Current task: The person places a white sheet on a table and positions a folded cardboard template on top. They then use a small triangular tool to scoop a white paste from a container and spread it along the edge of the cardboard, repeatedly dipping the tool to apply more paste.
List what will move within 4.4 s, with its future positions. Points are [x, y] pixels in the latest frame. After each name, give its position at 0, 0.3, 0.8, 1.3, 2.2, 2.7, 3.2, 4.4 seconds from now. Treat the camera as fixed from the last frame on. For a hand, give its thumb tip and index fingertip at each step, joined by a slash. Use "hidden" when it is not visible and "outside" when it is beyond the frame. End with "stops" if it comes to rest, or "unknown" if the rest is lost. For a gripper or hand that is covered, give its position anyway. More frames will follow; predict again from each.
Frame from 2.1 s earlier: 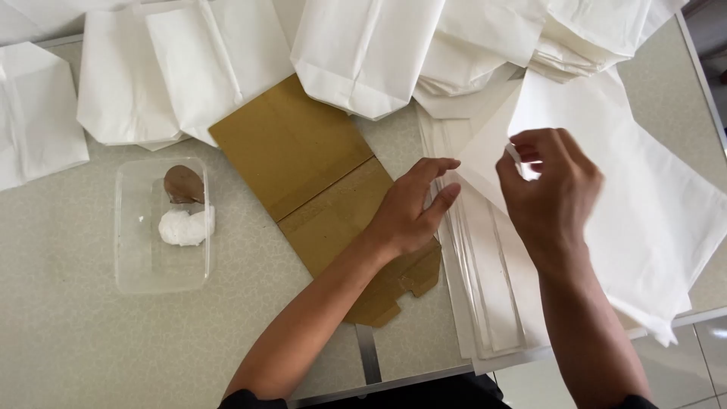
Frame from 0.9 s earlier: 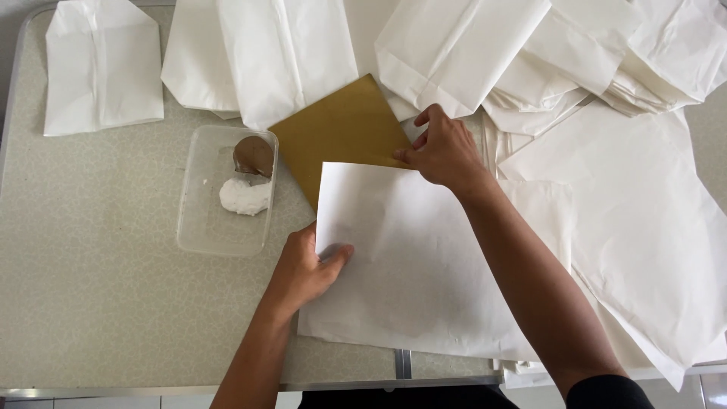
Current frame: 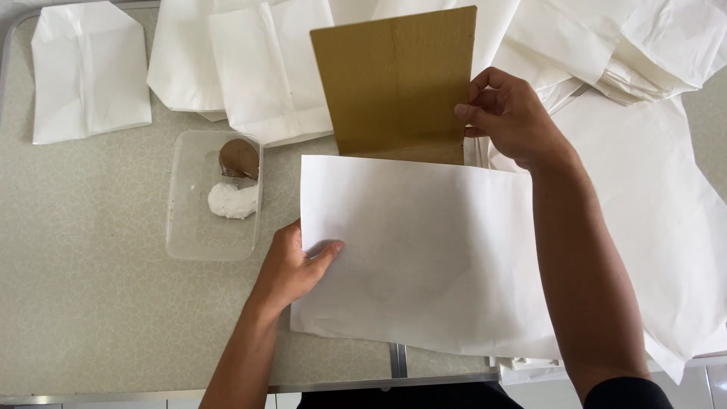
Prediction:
white paper sheet: [426, 256] [416, 243] [416, 243] [415, 243] [411, 242] [421, 247] [422, 243] [410, 241]
folded cardboard template: [398, 102] [403, 100] [401, 104] [403, 100] [395, 103] [447, 72] [464, 92] [402, 176]
white paper bag: [488, 28] [488, 28] [488, 28] [488, 28] [488, 28] hidden hidden [489, 64]
left hand: [343, 241]/[335, 241] [318, 245]/[306, 235] [406, 263]/[393, 210] [408, 258]/[401, 206] [410, 235]/[401, 188] [421, 269]/[417, 216] [411, 237]/[400, 206] [370, 227]/[358, 177]
right hand: [458, 109]/[469, 104] [462, 109]/[464, 101] [459, 113]/[460, 104] [463, 108]/[468, 100] [454, 110]/[457, 101] [583, 4]/outside outside [490, 91]/[544, 63]

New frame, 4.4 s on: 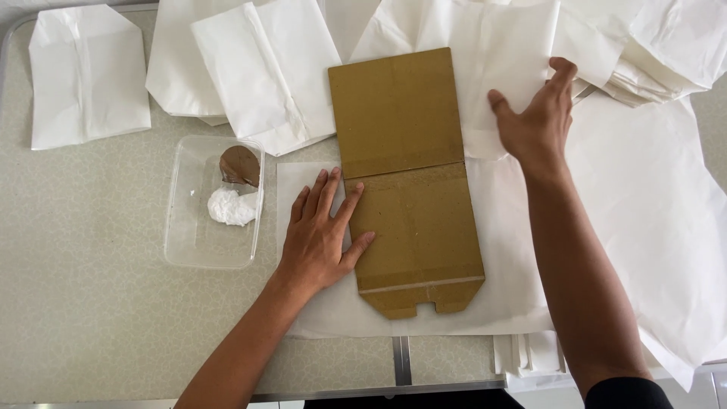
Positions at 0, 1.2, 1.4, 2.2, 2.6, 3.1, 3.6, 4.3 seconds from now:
folded cardboard template: [404, 182] [410, 181] [411, 183] [421, 167] [418, 172] [412, 174] stops
white paper bag: [494, 68] [512, 43] stops
left hand: [372, 233]/[360, 183] [381, 201]/[356, 159] [387, 211]/[354, 155] [346, 207]/[352, 175] [343, 213]/[345, 189] [338, 215]/[341, 191] [338, 217]/[337, 192] [360, 208]/[341, 183]
right hand: [494, 94]/[549, 65] [448, 113]/[481, 85] [447, 119]/[476, 81] [484, 93]/[487, 83] [477, 95]/[479, 89] [471, 99]/[473, 92] [465, 101]/[467, 96] [465, 100]/[467, 95]

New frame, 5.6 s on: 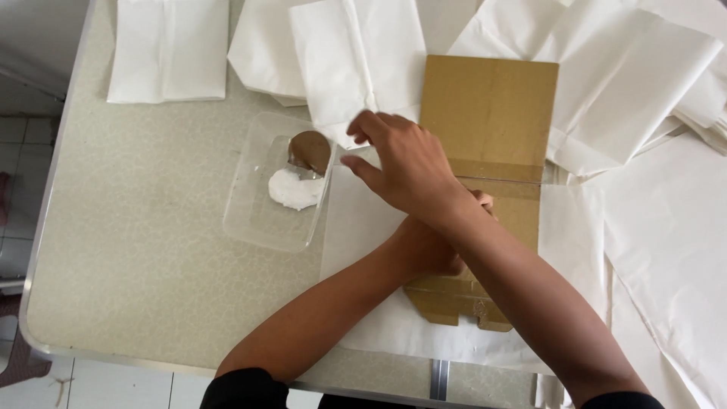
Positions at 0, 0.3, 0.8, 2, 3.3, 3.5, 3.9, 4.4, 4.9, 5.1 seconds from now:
white paper sheet: [457, 275] [457, 275] [457, 275] [457, 275] [461, 275] [459, 273] [434, 269] [426, 266] stops
small brown paste scraper: [309, 152] [308, 150] [282, 169] [572, 145] [557, 173] [544, 158] [510, 121] [510, 118] [537, 89] [538, 81]
left hand: [481, 235]/[463, 239] [494, 222]/[480, 226] [491, 217]/[482, 225] [485, 240]/[487, 221] [555, 288]/[589, 297] [556, 280]/[579, 286] [536, 275]/[535, 280] [482, 262]/[483, 264] [484, 268]/[500, 246] [491, 269]/[503, 237]
right hand: [354, 160]/[356, 134] [322, 148]/[321, 132] [307, 168]/[309, 164] [591, 164]/[591, 165] [579, 188]/[565, 186] [565, 171]/[560, 170] [530, 133]/[524, 138] [526, 131]/[520, 138] [551, 108]/[551, 114] [554, 100]/[554, 105]

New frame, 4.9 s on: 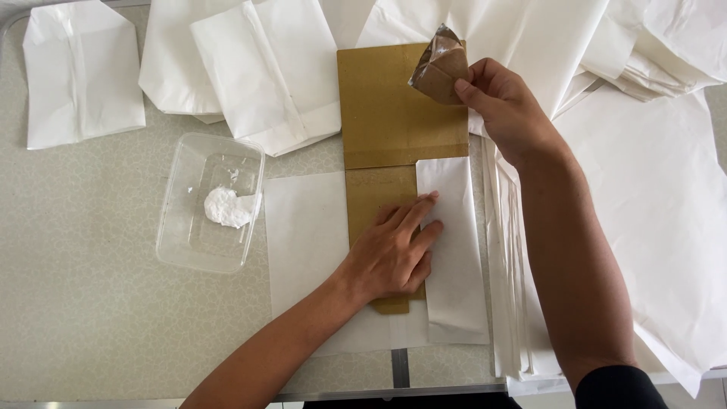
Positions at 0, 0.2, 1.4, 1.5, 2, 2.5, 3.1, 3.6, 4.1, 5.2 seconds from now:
small brown paste scraper: [441, 68] [440, 60] [454, 60] [454, 59] [456, 52] [432, 67] [439, 65] [441, 62] [445, 59] [453, 46]
left hand: [426, 251]/[437, 227] [433, 251]/[440, 218] [432, 255]/[433, 217] [431, 261]/[434, 219] [424, 271]/[431, 223] [423, 267]/[412, 233] [433, 271]/[406, 214] [423, 265]/[433, 207] [419, 264]/[434, 207] [455, 285]/[476, 225]
right hand: [460, 85]/[460, 90] [461, 77]/[462, 81] [472, 73]/[476, 78] [471, 73]/[477, 79] [475, 66]/[482, 71] [451, 79]/[456, 84] [458, 77]/[463, 83] [460, 74]/[463, 79] [463, 71]/[468, 76] [471, 61]/[476, 66]

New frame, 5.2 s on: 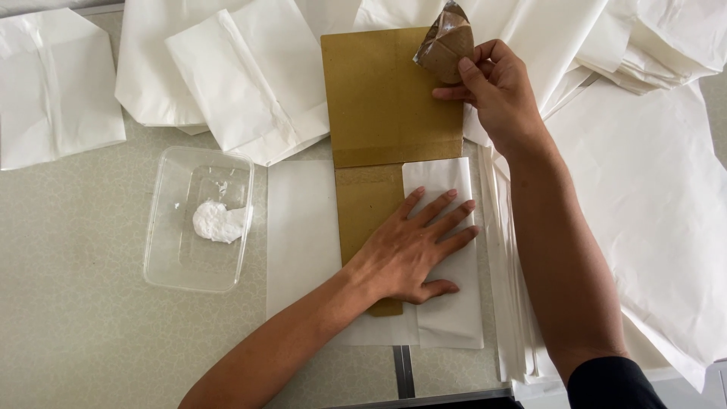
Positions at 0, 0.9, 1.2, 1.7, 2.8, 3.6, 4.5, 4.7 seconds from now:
small brown paste scraper: [445, 44] [443, 49] [440, 46] [441, 43] [441, 52] [439, 52] stops
left hand: [457, 291]/[475, 228] [443, 296]/[462, 230] [440, 291]/[453, 229] [423, 246]/[418, 207] [417, 250]/[403, 198] [441, 252]/[426, 268] [422, 272]/[424, 225] [428, 275]/[428, 222]

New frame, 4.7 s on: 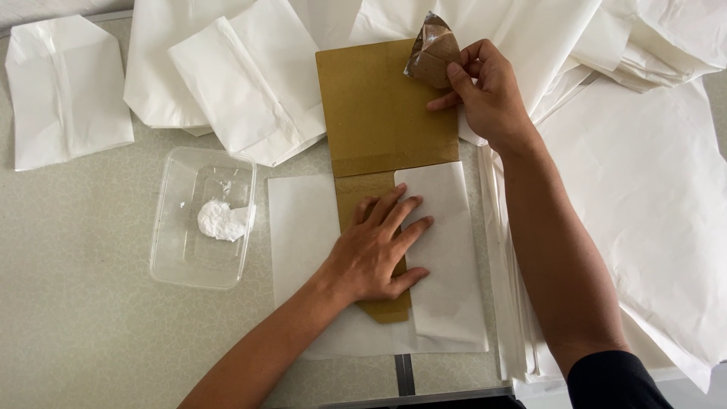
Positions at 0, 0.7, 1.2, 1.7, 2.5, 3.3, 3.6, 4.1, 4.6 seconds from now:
small brown paste scraper: [433, 53] [301, 212] [283, 238] [274, 238] [282, 232] [434, 124] [449, 97] [443, 116] [442, 114]
left hand: [427, 272]/[426, 219] [439, 262]/[433, 227] [437, 244]/[436, 228] [427, 215]/[428, 211] [442, 260]/[448, 223] [431, 258]/[434, 229] [427, 258]/[427, 225] [413, 261]/[422, 229] [377, 215]/[377, 190]
right hand: [454, 64]/[461, 69] [333, 203]/[330, 201] [305, 226]/[313, 232] [295, 224]/[301, 231] [305, 216]/[311, 221] [449, 109]/[460, 81] [464, 84]/[469, 86] [461, 93]/[465, 98] [462, 92]/[462, 97]

